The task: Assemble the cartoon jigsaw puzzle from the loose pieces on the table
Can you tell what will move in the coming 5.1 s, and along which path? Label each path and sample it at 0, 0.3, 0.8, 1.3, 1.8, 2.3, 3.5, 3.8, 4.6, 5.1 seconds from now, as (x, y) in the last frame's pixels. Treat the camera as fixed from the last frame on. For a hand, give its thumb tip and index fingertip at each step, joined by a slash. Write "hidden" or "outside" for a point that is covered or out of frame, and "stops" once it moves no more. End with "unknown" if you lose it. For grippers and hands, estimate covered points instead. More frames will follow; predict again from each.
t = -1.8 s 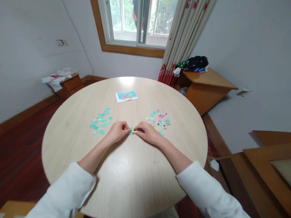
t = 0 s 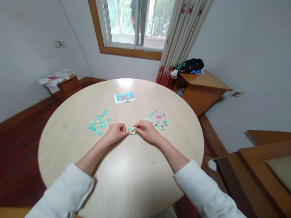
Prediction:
left hand: (129, 133)/(123, 134) (129, 133)/(123, 135) (129, 129)/(123, 132) (124, 121)/(119, 126) (122, 118)/(117, 124) (118, 117)/(114, 122) stops
right hand: (135, 129)/(134, 129) (153, 117)/(151, 118) (151, 120)/(148, 119) (150, 121)/(148, 120) (158, 117)/(156, 116) (168, 115)/(167, 114) (166, 118)/(168, 117) (166, 118)/(167, 118) (167, 118)/(166, 117) (160, 116)/(156, 116)

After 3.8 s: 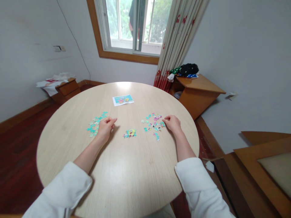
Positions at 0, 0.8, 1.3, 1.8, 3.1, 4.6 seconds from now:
right hand: (163, 120)/(164, 120) (164, 120)/(163, 119) (157, 118)/(154, 118) (159, 119)/(155, 119) (160, 116)/(160, 114) (159, 119)/(160, 117)

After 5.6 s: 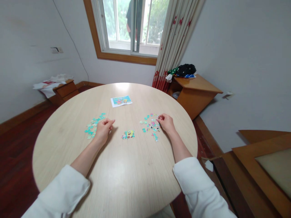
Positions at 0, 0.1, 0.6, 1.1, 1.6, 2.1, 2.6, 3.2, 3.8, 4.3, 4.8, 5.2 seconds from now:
right hand: (158, 120)/(158, 119) (158, 120)/(158, 119) (159, 119)/(157, 119) (159, 119)/(157, 119) (159, 119)/(157, 118) (159, 118)/(157, 118) (159, 118)/(157, 118) (156, 120)/(152, 119) (156, 120)/(153, 119) (162, 117)/(158, 117) (166, 117)/(162, 116) (168, 118)/(164, 117)

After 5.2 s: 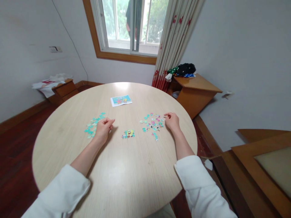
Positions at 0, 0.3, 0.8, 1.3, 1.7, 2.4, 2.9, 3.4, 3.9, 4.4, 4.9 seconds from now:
right hand: (168, 117)/(164, 116) (167, 118)/(163, 118) (162, 119)/(163, 119) (162, 120)/(163, 119) (162, 118)/(162, 118) (157, 120)/(154, 119) (158, 121)/(156, 122) (157, 123)/(156, 123) stops

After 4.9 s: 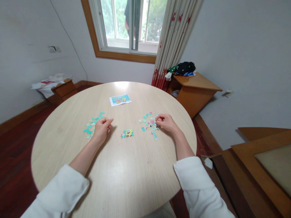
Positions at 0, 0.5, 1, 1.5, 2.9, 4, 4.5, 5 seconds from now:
right hand: (158, 123)/(156, 123) (155, 124)/(154, 125) (151, 126)/(151, 127) (147, 121)/(145, 121) (146, 122)/(146, 113) (153, 118)/(156, 111) (149, 118)/(153, 120) (150, 118)/(151, 118)

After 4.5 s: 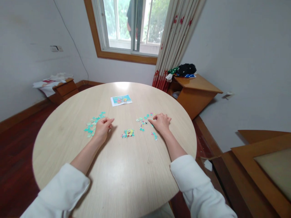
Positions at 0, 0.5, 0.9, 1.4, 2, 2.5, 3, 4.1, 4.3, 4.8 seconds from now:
multicolored puzzle piece: hidden (150, 118) (151, 117) (141, 119) (126, 128) (123, 126) stops
left hand: (114, 119)/(110, 124) (115, 119)/(110, 124) (115, 119)/(110, 124) (122, 121)/(121, 125) (130, 129)/(130, 127) (125, 124)/(123, 123) (124, 123)/(123, 122) stops
right hand: (150, 119)/(153, 120) (150, 119)/(152, 119) (150, 119)/(151, 118) (140, 120)/(141, 119) (136, 125)/(136, 126) (153, 124)/(154, 123) (152, 122)/(153, 121) (153, 118)/(153, 118) (153, 126)/(152, 124) (155, 128)/(153, 126)

